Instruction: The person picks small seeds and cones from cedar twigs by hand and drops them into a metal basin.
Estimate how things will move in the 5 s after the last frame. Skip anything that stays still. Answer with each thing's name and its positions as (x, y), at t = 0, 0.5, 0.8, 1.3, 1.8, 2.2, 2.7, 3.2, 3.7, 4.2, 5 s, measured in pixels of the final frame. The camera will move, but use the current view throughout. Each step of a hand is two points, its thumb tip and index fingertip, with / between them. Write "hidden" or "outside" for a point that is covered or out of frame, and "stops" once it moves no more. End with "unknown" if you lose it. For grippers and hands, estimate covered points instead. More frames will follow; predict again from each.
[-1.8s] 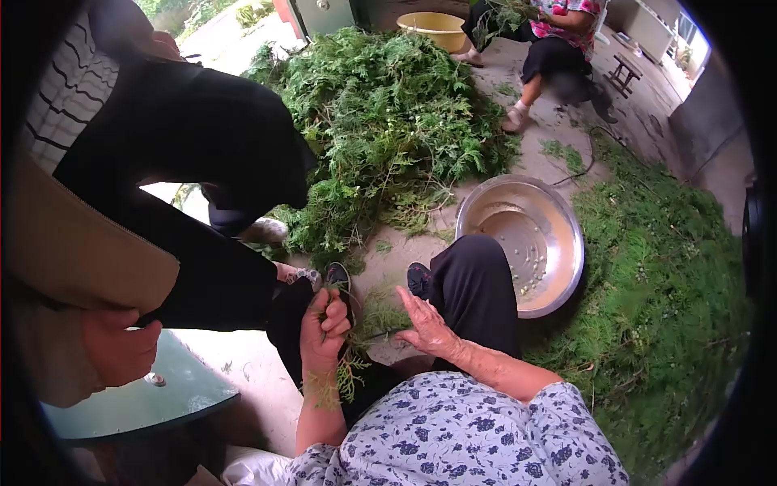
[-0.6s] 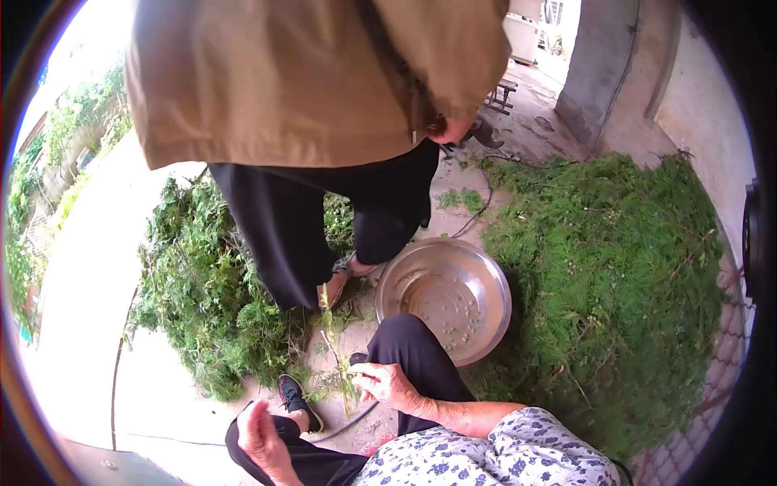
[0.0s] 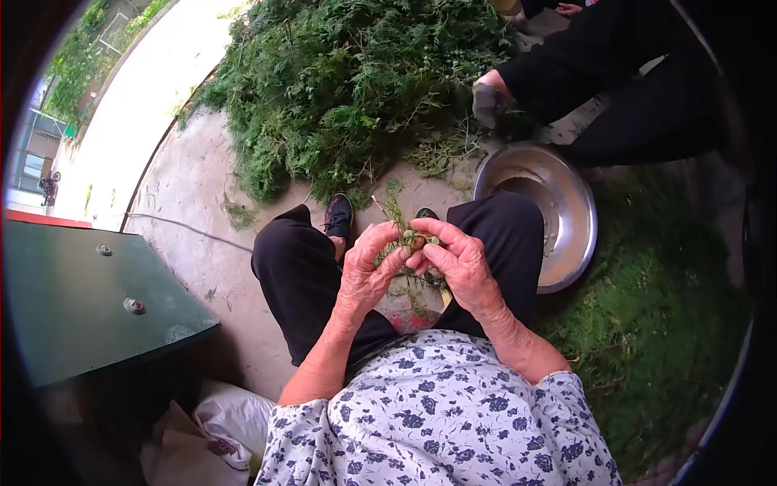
small green cedar twig: (406, 247) (396, 263) (390, 262) (393, 267) (395, 266) (403, 262) (381, 267) (382, 270) (376, 258) (398, 263) (319, 185)
left hand: (410, 254)/(405, 233) (407, 254)/(407, 248) (404, 255)/(408, 252) (412, 268)/(411, 269) (409, 261)/(410, 261) (411, 260)/(378, 220) (411, 272)/(386, 227) (409, 261)/(404, 254) (408, 264)/(405, 261) (399, 259)/(405, 245) (316, 181)/(317, 169)
right hand: (428, 246)/(414, 228) (419, 254)/(409, 242) (412, 256)/(406, 248) (418, 259)/(411, 247) (413, 257)/(417, 248) (438, 236)/(432, 236) (409, 271)/(406, 259) (412, 255)/(412, 251) (416, 250)/(415, 246) (548, 212)/(548, 204) (506, 186)/(504, 179)

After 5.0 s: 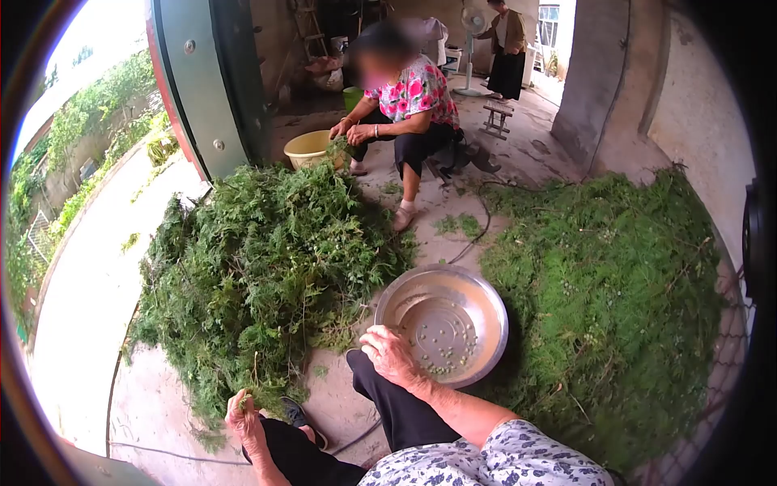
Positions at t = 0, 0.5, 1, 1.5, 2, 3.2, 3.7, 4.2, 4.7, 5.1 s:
small green cedar twig: (253, 401) (275, 385) stops
left hand: (249, 399)/(246, 391) (252, 384)/(255, 380) stops
right hand: (366, 347)/(363, 342) (362, 349)/(362, 343) (363, 347)/(364, 342) (363, 347)/(363, 343) (363, 347)/(363, 344) (362, 348)/(362, 345) (362, 347)/(362, 344) (364, 348)/(362, 345) (364, 346)/(363, 342) (524, 395)/(487, 360)

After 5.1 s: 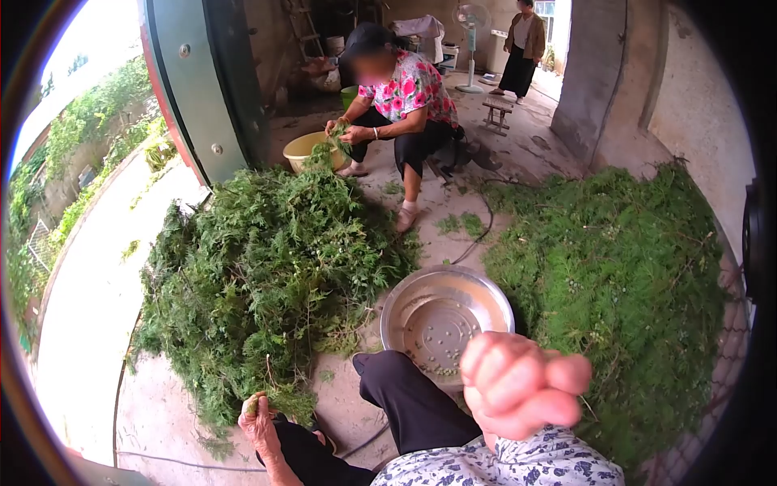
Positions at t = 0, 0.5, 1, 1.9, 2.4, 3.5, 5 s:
right hand: (549, 417)/(515, 385) (641, 436)/(631, 410) (619, 415)/(597, 390) (338, 362)/(339, 354) stops

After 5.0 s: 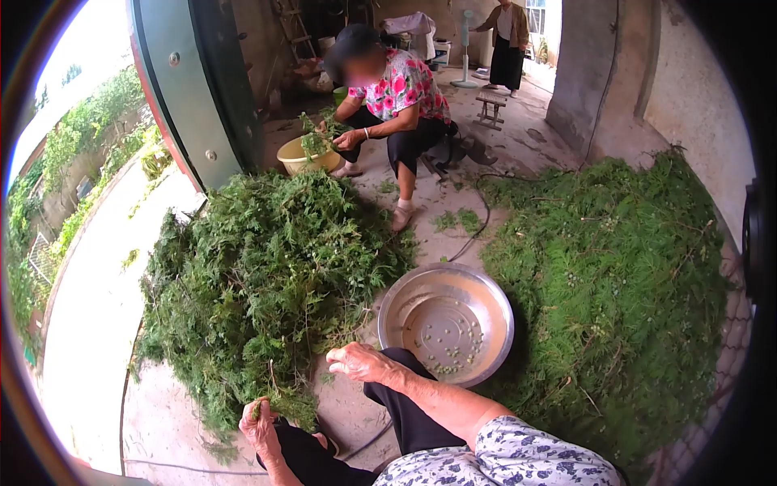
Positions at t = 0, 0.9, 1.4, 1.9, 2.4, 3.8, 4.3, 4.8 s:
right hand: (331, 368)/(333, 361) (331, 371)/(334, 365) (332, 370)/(335, 363) (333, 371)/(335, 364) (404, 303)/(390, 287) (332, 374)/(329, 369) stops

